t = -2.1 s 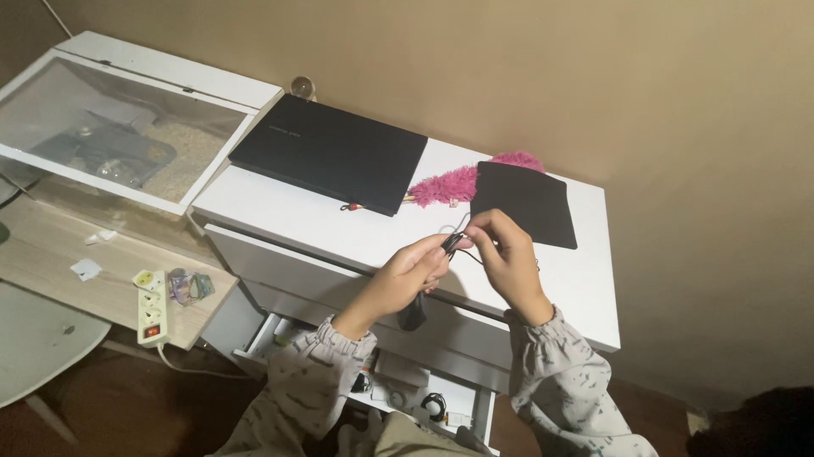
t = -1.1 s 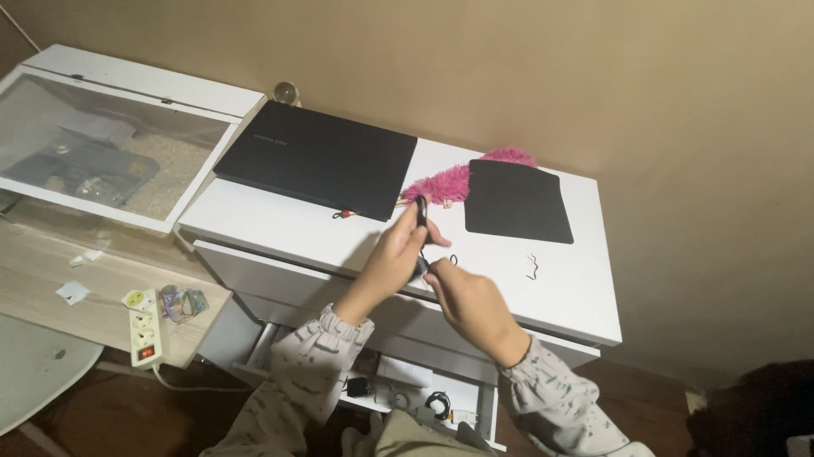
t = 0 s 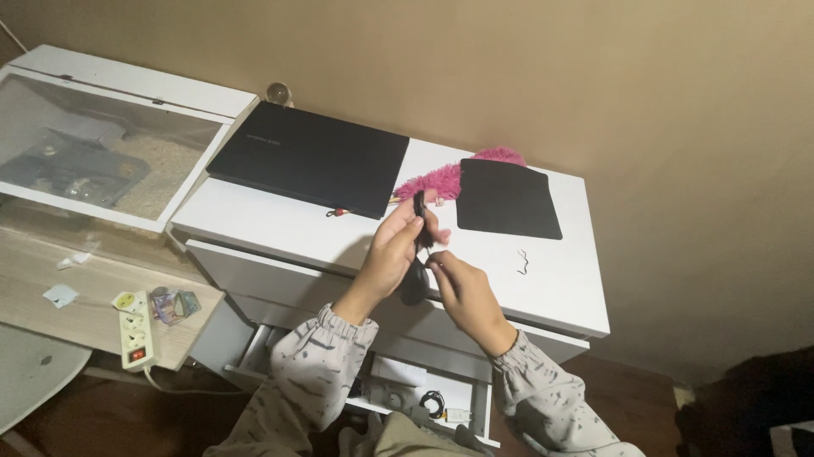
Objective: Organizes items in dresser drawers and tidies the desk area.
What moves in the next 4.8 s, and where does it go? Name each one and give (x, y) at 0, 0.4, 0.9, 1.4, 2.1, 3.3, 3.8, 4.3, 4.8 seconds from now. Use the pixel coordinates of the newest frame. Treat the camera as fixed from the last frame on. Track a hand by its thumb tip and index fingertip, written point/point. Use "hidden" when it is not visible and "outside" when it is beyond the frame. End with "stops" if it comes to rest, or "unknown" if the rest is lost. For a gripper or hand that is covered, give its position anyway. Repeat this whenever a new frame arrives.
black wired mouse: (413, 284) (412, 273) (410, 294) (415, 286) (433, 267) (443, 277) (454, 272) stops
left hand: (420, 218)/(438, 194) (423, 230)/(430, 202) (426, 229)/(452, 231) (421, 211)/(445, 219) (427, 199)/(441, 207) (425, 190)/(439, 200) (440, 204)/(450, 195) (431, 205)/(446, 214) (452, 225)/(455, 224)
right hand: (435, 267)/(431, 261) (435, 264)/(439, 260) (462, 221)/(464, 222) (452, 242)/(447, 235) (457, 240)/(452, 228) (447, 232)/(447, 234) (463, 235)/(465, 242) (463, 234)/(454, 231) (468, 232)/(458, 229)

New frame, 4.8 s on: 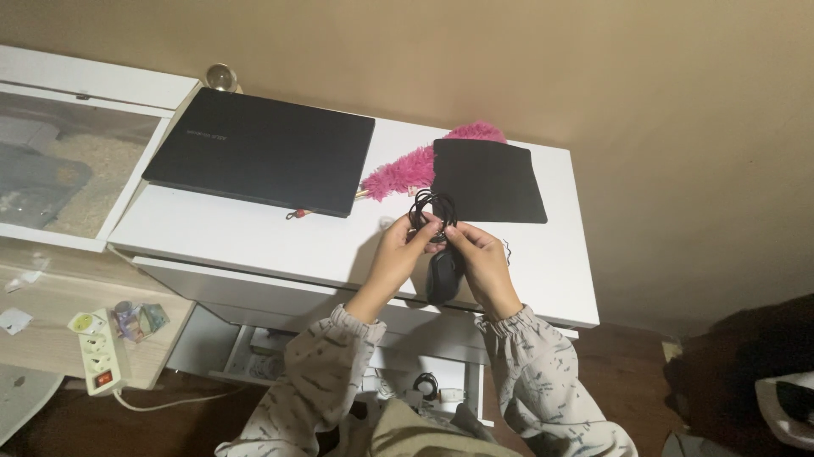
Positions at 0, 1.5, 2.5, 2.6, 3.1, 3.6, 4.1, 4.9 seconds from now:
black wired mouse: (443, 275) (449, 252) (467, 297) (466, 295) (455, 296) (447, 283) (448, 283) (457, 287)
black twist tie: (507, 251) (507, 251) (507, 251) (507, 251) (507, 251) (510, 254) (481, 252) hidden
left hand: (433, 224)/(437, 221) (438, 216)/(445, 215) (443, 241)/(445, 232) (440, 245)/(444, 231) (441, 238)/(445, 233) (453, 238)/(453, 235) (451, 232)/(454, 230) (455, 242)/(460, 230)
right hand: (452, 230)/(441, 227) (457, 234)/(458, 234) (459, 233)/(446, 228) (458, 233)/(445, 227) (454, 239)/(443, 233) (513, 239)/(512, 233) (481, 243)/(484, 242) (463, 233)/(467, 229)

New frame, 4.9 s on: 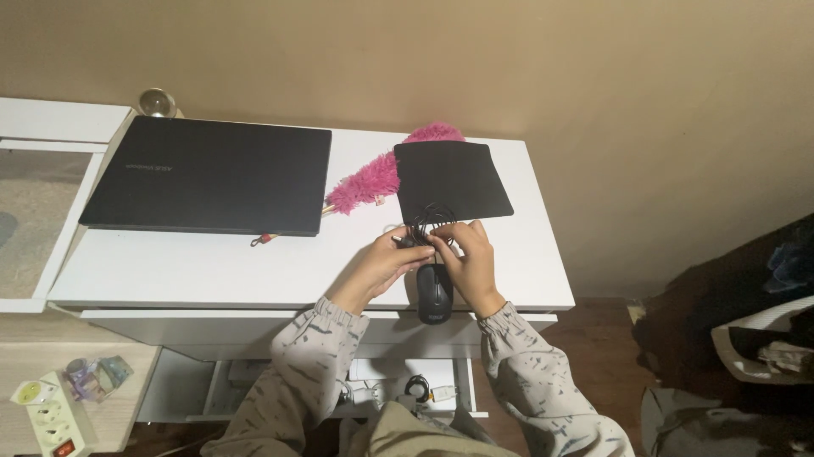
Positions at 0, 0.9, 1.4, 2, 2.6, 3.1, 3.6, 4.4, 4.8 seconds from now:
black wired mouse: (434, 293) (433, 294) (431, 301) (434, 304) (428, 301) (405, 299) (404, 303) (398, 289) (403, 281)
left hand: (426, 247)/(429, 235) (423, 252)/(419, 236) (418, 251)/(414, 231) (422, 258)/(421, 242) (411, 257)/(417, 240) (401, 249)/(405, 231) (400, 256)/(403, 238) (397, 248)/(394, 222) (400, 243)/(396, 218)
right hand: (433, 239)/(436, 234) (431, 236)/(435, 231) (430, 260)/(425, 242) (425, 264)/(421, 243) (416, 263)/(420, 247) (406, 264)/(410, 241) (401, 268)/(409, 246) (406, 243)/(405, 236) (414, 230)/(416, 224)

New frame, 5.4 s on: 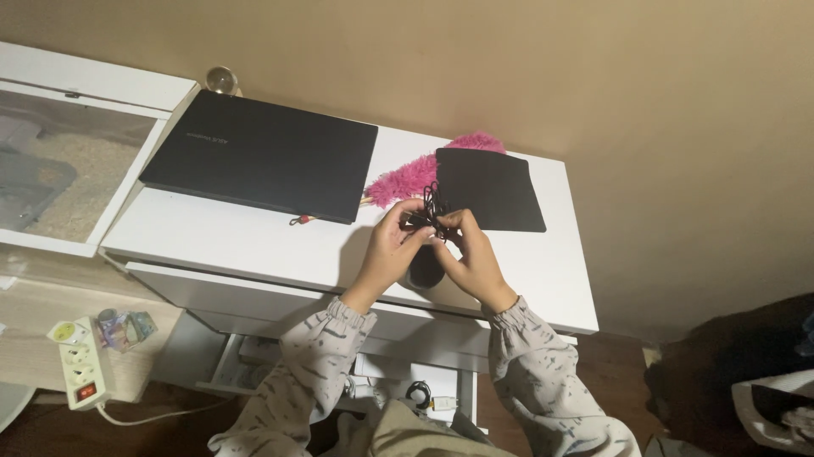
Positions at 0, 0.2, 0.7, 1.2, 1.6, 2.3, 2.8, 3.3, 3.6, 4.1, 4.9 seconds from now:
black wired mouse: (426, 267) (430, 276) (436, 300) (418, 300) (411, 333) (446, 398) (458, 420) (459, 391) (452, 381) stops
left hand: (430, 231)/(429, 206) (429, 231)/(426, 209) (430, 239)/(424, 232) (415, 253)/(401, 238) (402, 275)/(391, 264) (397, 366)/(388, 356) (416, 410)/(408, 404) (431, 385)/(426, 385) (428, 377)/(429, 379) (426, 390)/(420, 387) (447, 362)/(451, 353)
right hand: (434, 241)/(443, 225) (441, 237)/(444, 228) (443, 245)/(445, 240) (420, 264)/(422, 256) (413, 287)/(422, 263) (451, 391)/(433, 360) (467, 421)/(465, 403) (458, 390)/(466, 381) (451, 383)/(461, 373) (446, 389)/(452, 372) (449, 356)/(446, 358)

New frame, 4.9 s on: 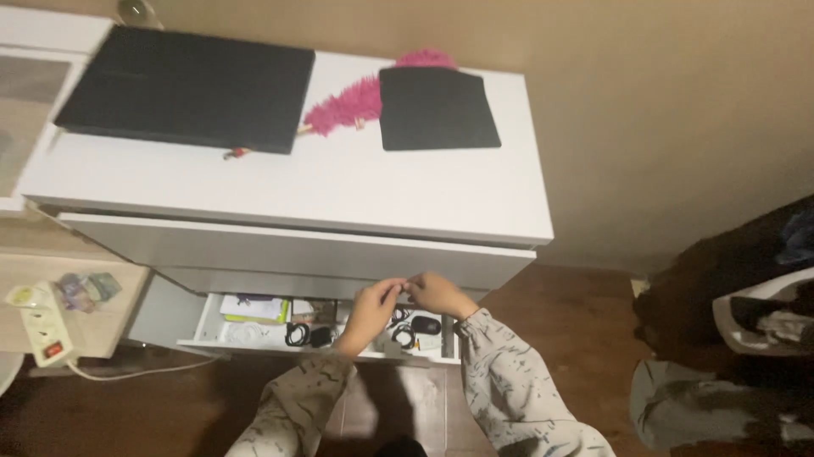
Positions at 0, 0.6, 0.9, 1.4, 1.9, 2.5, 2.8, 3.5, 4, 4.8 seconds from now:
black mouse pad: (436, 109) (436, 109) (447, 95) (460, 110) (450, 138) (447, 141) (440, 151) (351, 254) (373, 350) (419, 342)
left hand: (399, 288)/(404, 280) (400, 150)/(400, 139) (401, 117)/(382, 104) (428, 125)/(423, 123) (453, 166)/(463, 141) (441, 167)/(452, 142) (438, 169)/(443, 152) (338, 266)/(338, 251) (355, 356)/(361, 322) (364, 333)/(384, 331)
right hand: (406, 285)/(404, 289) (449, 157)/(441, 147) (454, 124)/(448, 110) (447, 145)/(444, 124) (474, 144)/(471, 148) (475, 141)/(486, 118) (467, 154)/(473, 135) (394, 256)/(394, 231) (404, 330)/(388, 335) (450, 322)/(423, 309)

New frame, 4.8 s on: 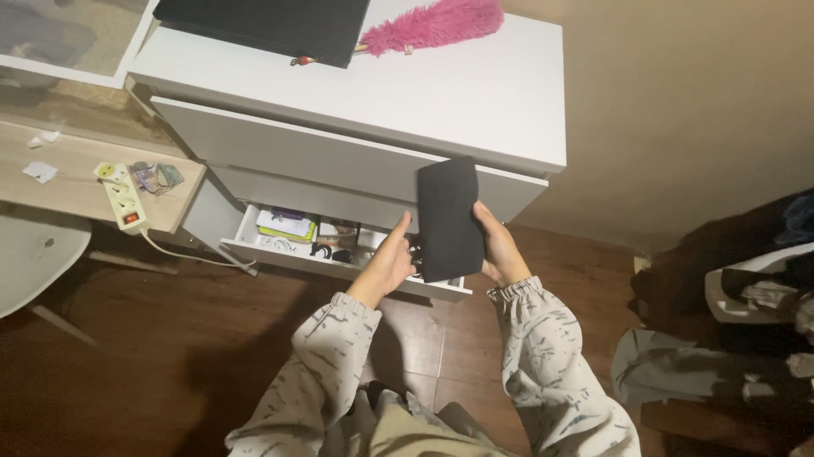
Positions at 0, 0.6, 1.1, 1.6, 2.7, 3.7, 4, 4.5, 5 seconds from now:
black mouse pad: (449, 220) (420, 248) (417, 280) (429, 258) (439, 239) hidden hidden hidden hidden
left hand: (403, 215)/(415, 225) (411, 234)/(416, 229) (409, 280)/(410, 270) (418, 259)/(414, 246) (415, 252)/(412, 241) (228, 271)/(236, 261) (171, 277)/(181, 265) (161, 245)/(166, 232) (168, 192)/(176, 185)
right hand: (477, 204)/(455, 196) (449, 234)/(443, 226) (430, 276)/(426, 266) (441, 267)/(437, 257) (426, 247)/(424, 238) (236, 264)/(222, 264) (185, 267)/(168, 267) (165, 229)/(151, 228) (173, 182)/(164, 181)

